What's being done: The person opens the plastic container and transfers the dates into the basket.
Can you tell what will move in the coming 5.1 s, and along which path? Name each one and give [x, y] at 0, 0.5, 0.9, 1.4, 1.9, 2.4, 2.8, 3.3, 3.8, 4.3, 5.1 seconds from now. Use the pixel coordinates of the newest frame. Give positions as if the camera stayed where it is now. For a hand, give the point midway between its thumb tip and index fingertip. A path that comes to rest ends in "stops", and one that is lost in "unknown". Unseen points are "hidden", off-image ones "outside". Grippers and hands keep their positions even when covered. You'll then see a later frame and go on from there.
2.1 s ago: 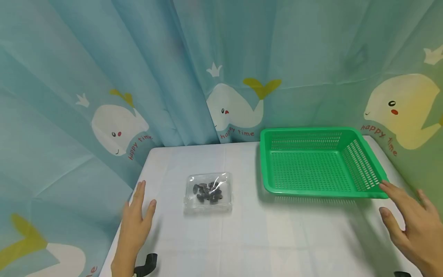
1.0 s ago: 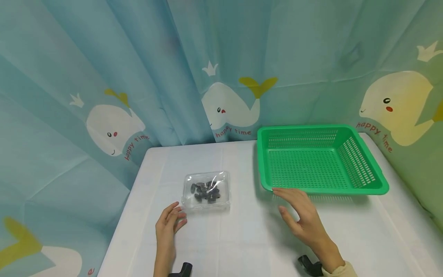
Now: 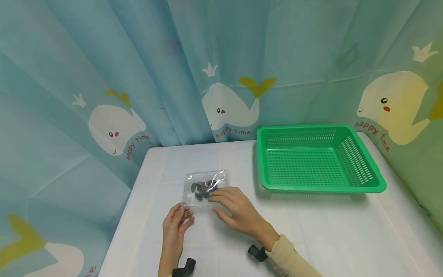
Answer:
right hand: [210, 205] [193, 207] [191, 205] [188, 210] [185, 210] [184, 211] [183, 209] [184, 212] [183, 212] [184, 211] [210, 207]

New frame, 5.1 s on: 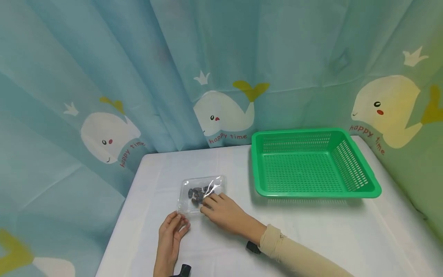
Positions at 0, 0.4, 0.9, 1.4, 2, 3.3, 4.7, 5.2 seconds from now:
right hand: [204, 213] [218, 211] [225, 210] [227, 209] [227, 206] [223, 202] [222, 160] [223, 168]

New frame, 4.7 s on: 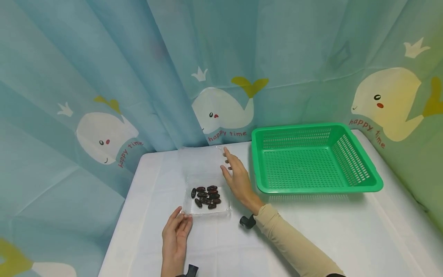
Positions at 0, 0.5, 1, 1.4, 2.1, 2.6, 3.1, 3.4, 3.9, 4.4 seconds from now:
left hand: [181, 212] [181, 211] [181, 212] [181, 212] [179, 211] [184, 201] [208, 196] [217, 196] [220, 198] [220, 202]
right hand: [223, 158] [224, 166] [225, 171] [226, 173] [230, 179] [230, 191] [231, 198] stops

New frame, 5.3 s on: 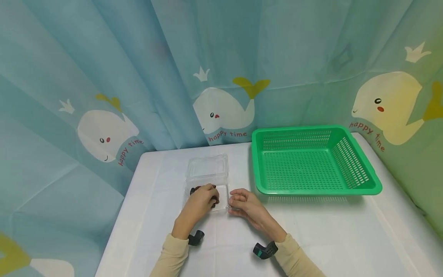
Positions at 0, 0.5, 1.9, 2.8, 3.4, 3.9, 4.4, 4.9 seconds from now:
dark brown date: hidden hidden hidden [213, 188] [213, 187] [213, 186] [212, 179] [234, 155]
left hand: [216, 200] [191, 197] [188, 203] [190, 199] stops
right hand: [230, 199] [227, 195] [214, 193] [214, 189] [212, 189] [212, 188] [213, 180] [235, 153]

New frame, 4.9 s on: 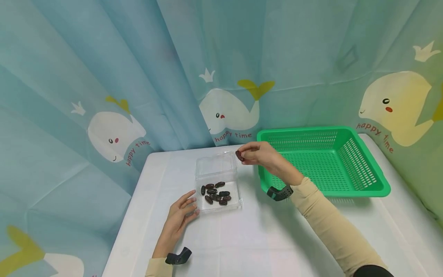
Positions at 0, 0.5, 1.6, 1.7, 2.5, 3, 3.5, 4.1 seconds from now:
dark brown date: [239, 155] [259, 145] [270, 154] [270, 155] [269, 158] stops
right hand: [240, 154] [260, 144] [270, 152] [270, 153] [269, 157] [268, 150] [255, 143] [237, 161]

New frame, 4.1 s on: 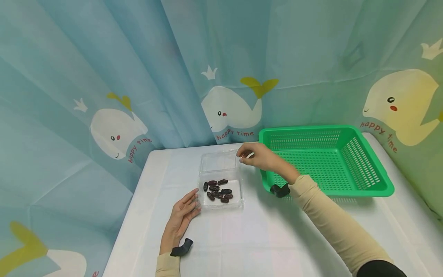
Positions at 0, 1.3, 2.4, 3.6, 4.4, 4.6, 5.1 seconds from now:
dark brown date: [228, 196] hidden [226, 192] [226, 190] [224, 179] [228, 173] [241, 158]
right hand: [239, 160] [226, 195] [225, 194] [225, 192] [225, 179] [227, 172] [240, 154]

